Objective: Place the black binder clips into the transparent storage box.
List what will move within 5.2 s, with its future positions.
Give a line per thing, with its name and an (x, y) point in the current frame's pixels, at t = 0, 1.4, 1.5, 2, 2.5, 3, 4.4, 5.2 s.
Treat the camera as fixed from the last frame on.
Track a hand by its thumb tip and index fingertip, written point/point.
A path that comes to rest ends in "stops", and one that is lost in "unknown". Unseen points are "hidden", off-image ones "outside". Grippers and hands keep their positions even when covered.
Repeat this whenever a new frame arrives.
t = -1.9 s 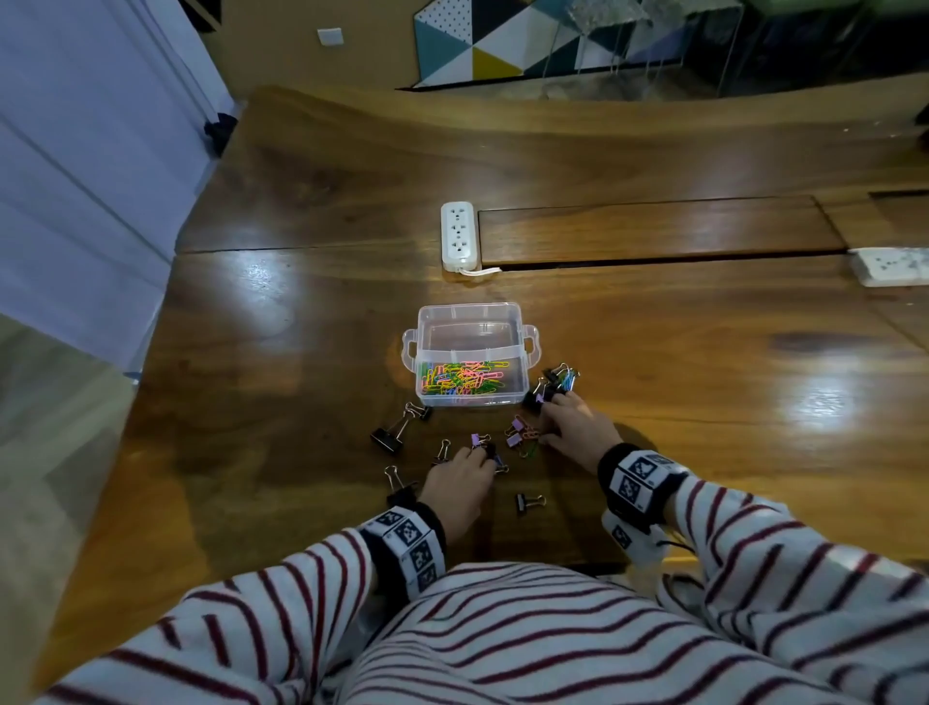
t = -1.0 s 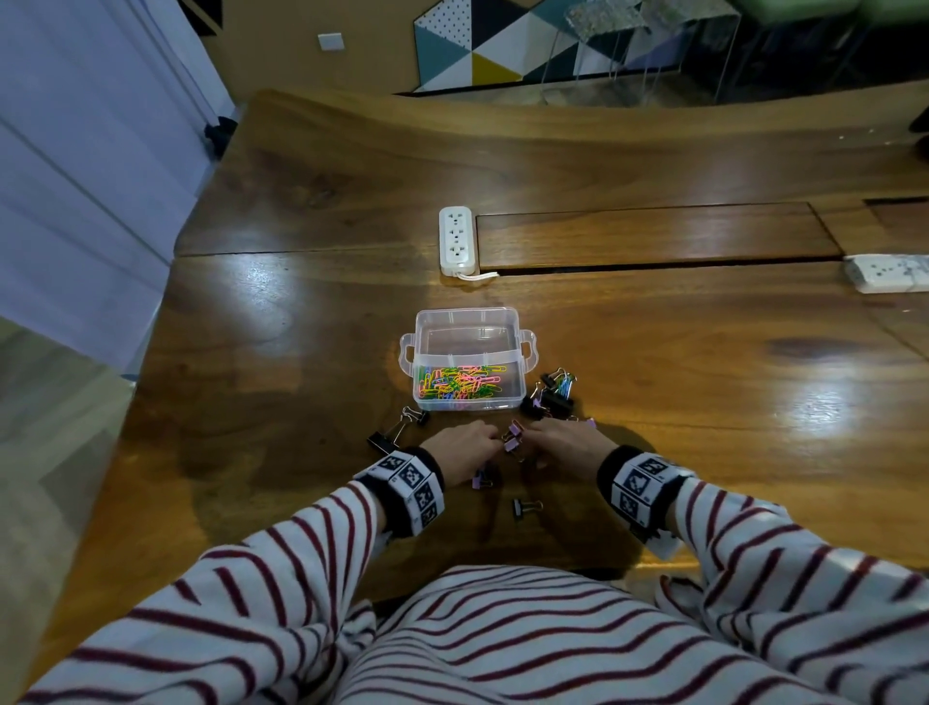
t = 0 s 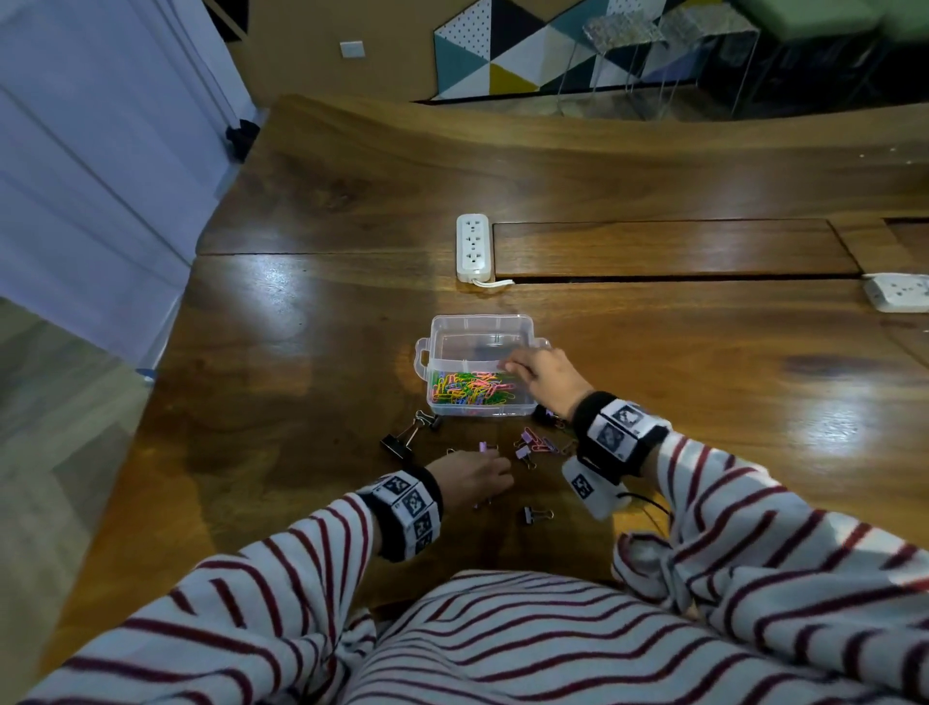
left hand: (488, 489)/(507, 482) (462, 380)/(480, 373) (468, 432)/(487, 428) (488, 490)/(503, 479) (555, 449)/(568, 426) (562, 449)/(562, 436) (547, 472)/(568, 447) (519, 468)/(544, 452)
right hand: (512, 366)/(503, 371) (529, 373)/(529, 364) (515, 366)/(513, 360) (598, 411)/(585, 402) (581, 422)/(574, 415) (580, 436)/(574, 421) (586, 448)/(578, 435) (618, 430)/(611, 421)

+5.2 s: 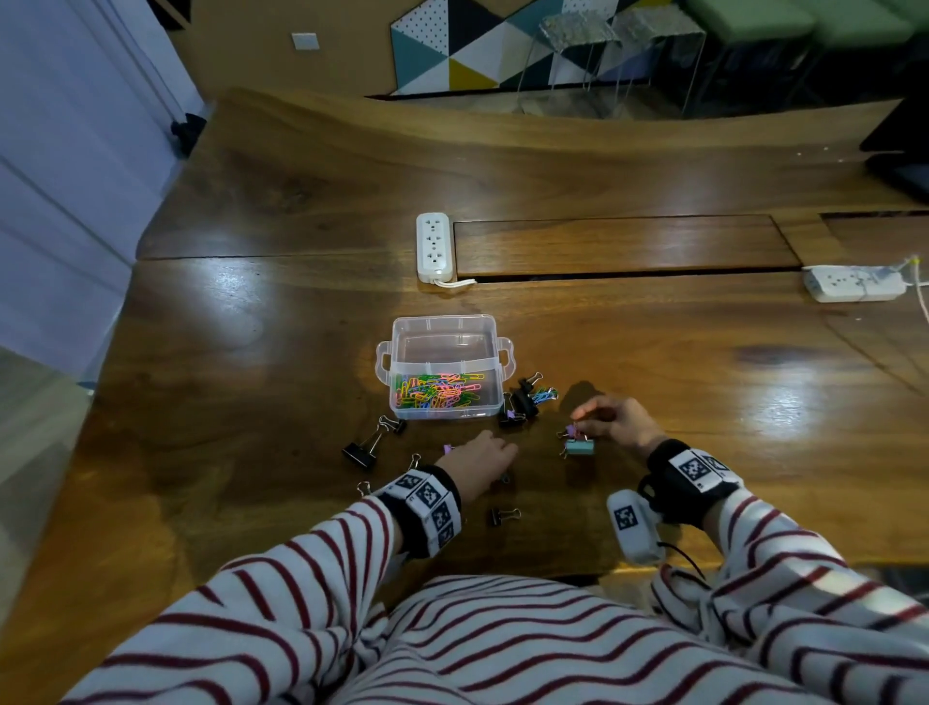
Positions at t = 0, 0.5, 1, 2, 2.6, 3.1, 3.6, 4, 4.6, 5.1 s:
mint green binder clip: (579, 448) (588, 442) (556, 471) stops
bunch of colored paper clips: (544, 395) (544, 395) (544, 395) hidden hidden (554, 410) (545, 398) (456, 396) (433, 372) hidden
left hand: (486, 469)/(510, 451) (490, 476)/(509, 456) (485, 484)/(504, 461) (426, 374)/(429, 366) (506, 450)/(531, 419) (470, 470)/(493, 453) (531, 390)/(537, 398) (454, 379)/(475, 384) (435, 341)/(449, 367) (472, 417)/(489, 416)
right hand: (582, 426)/(574, 418) (576, 413)/(568, 411) (554, 427)/(548, 418) (480, 361)/(465, 362) (555, 404)/(545, 384) (564, 414)/(564, 409) (561, 404)/(558, 398) (533, 394)/(533, 380) (532, 413)/(532, 389) (541, 396)/(529, 400)

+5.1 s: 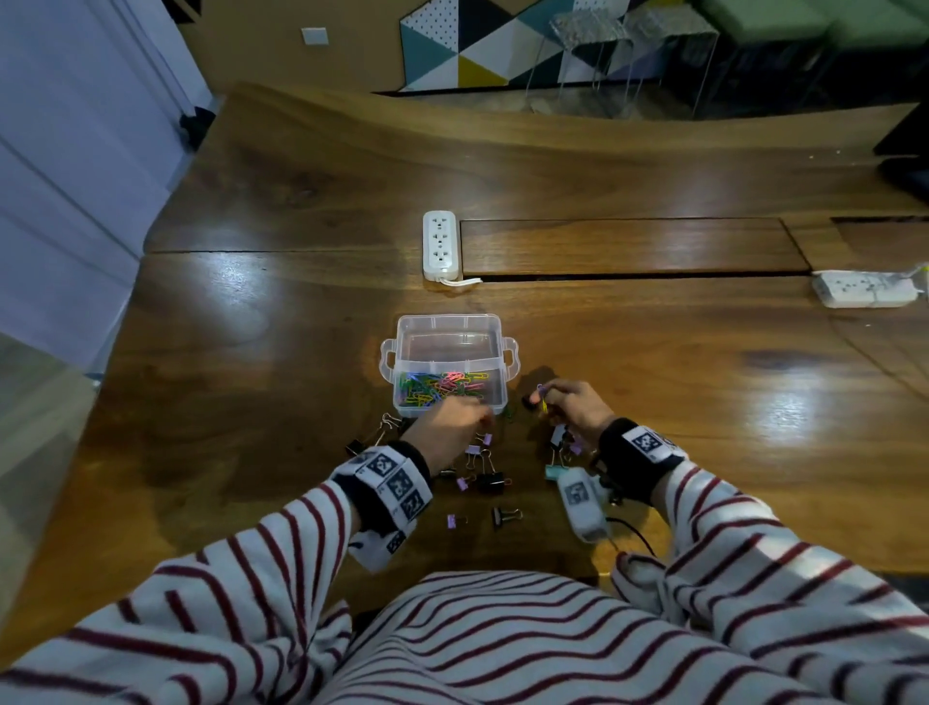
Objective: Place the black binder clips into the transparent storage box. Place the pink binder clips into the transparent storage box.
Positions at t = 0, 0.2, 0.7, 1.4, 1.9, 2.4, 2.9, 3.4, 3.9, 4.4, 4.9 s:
large black binder clip: (356, 448) (356, 448) (356, 448) (356, 448) (356, 448) (356, 448) (356, 448) (356, 448) (356, 448) (364, 440) (371, 331)
large black binder clip: hidden hidden hidden hidden hidden (550, 436) (550, 436) (550, 436) (550, 436) (557, 422) (503, 316)
left hand: (476, 417)/(492, 416) (509, 471)/(514, 456) (525, 480)/(532, 462) (505, 394)/(508, 376) (314, 396)/(338, 383) (386, 400)/(420, 375) (405, 410)/(429, 397) (418, 426)/(446, 408) (332, 447)/(352, 432) (380, 455)/(361, 430) (380, 347)/(380, 322)
right hand: (545, 397)/(533, 401) (518, 402)/(523, 409) (506, 408)/(508, 398) (504, 401)/(492, 403) (489, 356)/(480, 355) (515, 364)/(491, 358) (390, 486)/(379, 471) (454, 443)/(453, 438) (545, 387)/(537, 388) (541, 434)/(544, 407) (517, 330)/(509, 311)

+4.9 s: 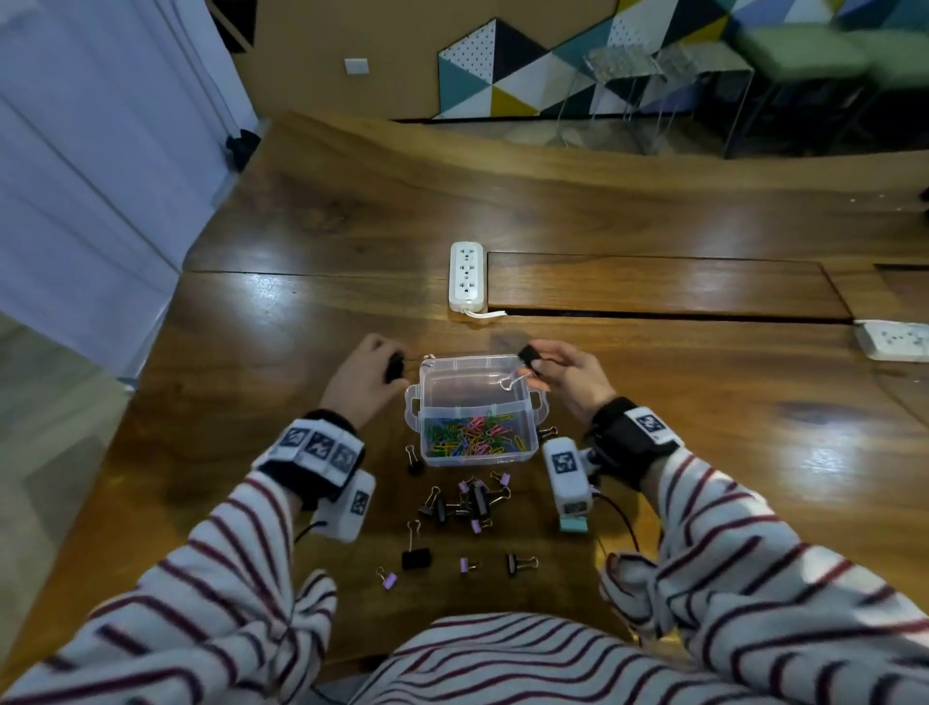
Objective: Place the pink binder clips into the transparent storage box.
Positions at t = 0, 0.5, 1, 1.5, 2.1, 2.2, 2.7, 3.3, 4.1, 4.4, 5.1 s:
large black binder clip: (395, 366) (430, 394) stops
large black binder clip: (528, 356) (486, 380) stops
mint green binder clip: (573, 525) (573, 525) (569, 481) (471, 389) (449, 378) stops
small black binder clip: (544, 433) (544, 433) (544, 433) (544, 433) (544, 433) (544, 433) (560, 434) (604, 445) hidden hidden hidden
black binder clip: (480, 500) (480, 500) hidden hidden (421, 386) (423, 379) hidden hidden hidden hidden hidden
black binder clip: (440, 510) (440, 510) (440, 510) (440, 510) (440, 510) (440, 510) (440, 510) (440, 510) (434, 508) (408, 494) (445, 381)
pink binder clip: (593, 482) (593, 482) (593, 482) (593, 482) (593, 482) (593, 482) (593, 482) (593, 482) hidden hidden (608, 464)
left hand: (402, 381)/(403, 354) (404, 423)/(422, 395) (489, 522)/(489, 476) (507, 519)/(502, 463) (428, 407)/(431, 373) (427, 396)/(432, 368) (388, 396)/(393, 375) (407, 476)/(407, 442) (440, 516)/(433, 492) (426, 502)/(423, 486) (446, 391)/(459, 375)
right hand: (542, 370)/(533, 350) (559, 440)/(545, 430) (566, 490)/(556, 476) (500, 383)/(492, 369) (587, 474)/(573, 465) (579, 435)/(568, 418) (560, 447)/(557, 427) (599, 457)/(591, 447) (587, 474)/(586, 467) (581, 481)/(572, 463) (604, 462)/(603, 445)

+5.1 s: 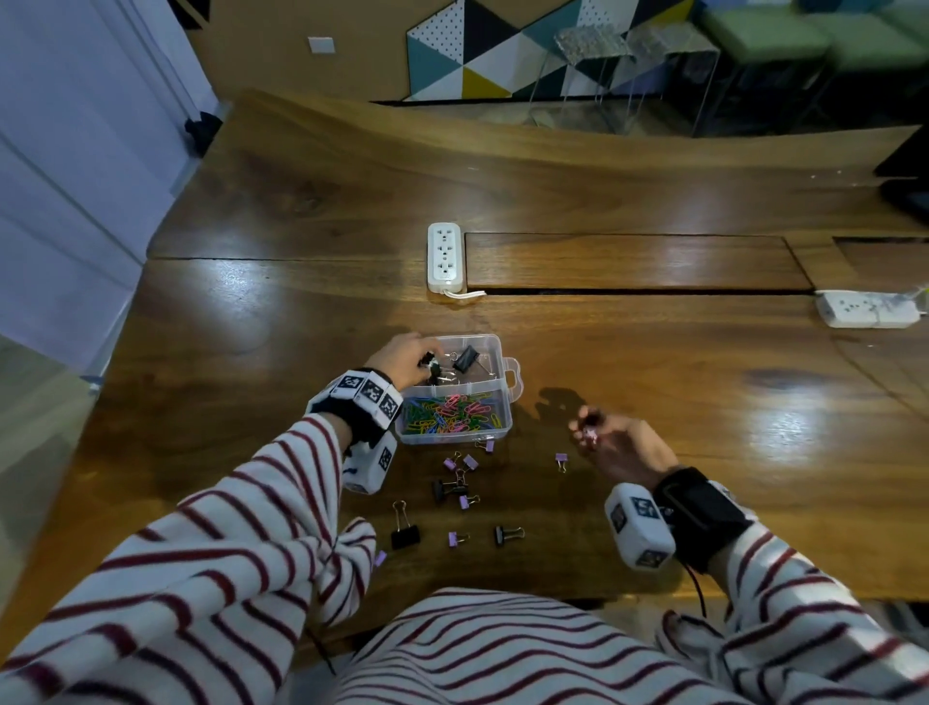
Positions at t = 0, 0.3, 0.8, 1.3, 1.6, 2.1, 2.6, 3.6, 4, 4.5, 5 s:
black binder clip: (405, 536) (405, 536) (407, 538) (400, 493) (376, 449) (415, 368) hidden hidden hidden hidden hidden
small black binder clip: (499, 536) (499, 536) (499, 536) (499, 536) (499, 536) (499, 536) (499, 536) (540, 445) hidden hidden hidden
black binder clip: (441, 490) (441, 490) (441, 490) (441, 490) (441, 490) (441, 490) (441, 490) (450, 489) (408, 492) (410, 365) (426, 363)
pink binder clip: (589, 433) (553, 420) (461, 375) (461, 375) (461, 375) (461, 375) hidden hidden hidden hidden hidden
pink binder clip: (560, 458) (560, 458) (561, 461) (561, 464) (549, 440) (525, 391) hidden hidden hidden hidden hidden
left hand: (429, 371)/(441, 355) (367, 408)/(377, 395) (415, 541)/(419, 478) (410, 501)/(407, 479) (392, 452)/(397, 453) (416, 356)/(413, 346) (365, 530)/(376, 487) (447, 496)/(456, 460) (413, 505)/(422, 476) (408, 378)/(412, 356) (431, 378)/(436, 345)
right hand: (585, 431)/(584, 415) (552, 405)/(533, 405) (494, 349)/(477, 335) (560, 473)/(557, 445) (552, 474)/(554, 471) (529, 399)/(520, 392) (494, 394)/(475, 384) (532, 431)/(523, 438) (487, 368)/(466, 335) (476, 491)/(449, 477) (505, 495)/(481, 476)

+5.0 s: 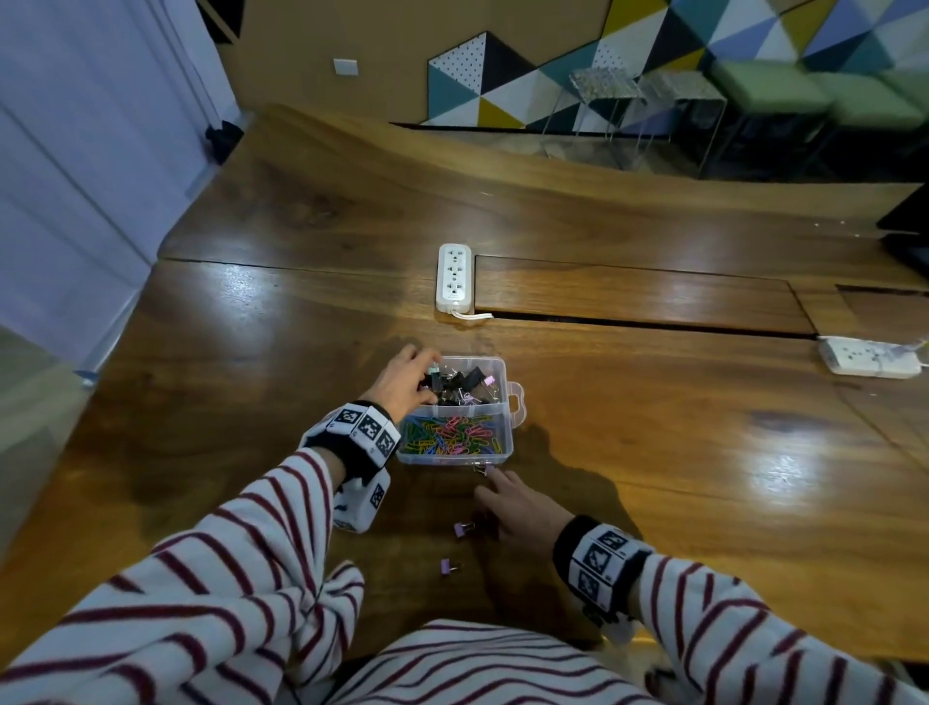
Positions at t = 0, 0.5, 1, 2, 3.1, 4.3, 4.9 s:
transparent storage box: (454, 410) (454, 410) (454, 410) (454, 410) (454, 410) (461, 476) (462, 479)
left hand: (434, 398)/(441, 364) (414, 575)/(437, 504) (455, 562)/(476, 523) (421, 552)/(450, 524) (404, 411)/(381, 373) (405, 497)/(405, 457) (404, 496)/(407, 457)
right hand: (502, 523)/(479, 502) (517, 523)/(496, 501) (528, 525)/(518, 516) (499, 496)/(475, 484) (542, 502)/(528, 482) (442, 537)/(402, 500) (490, 526)/(472, 500)

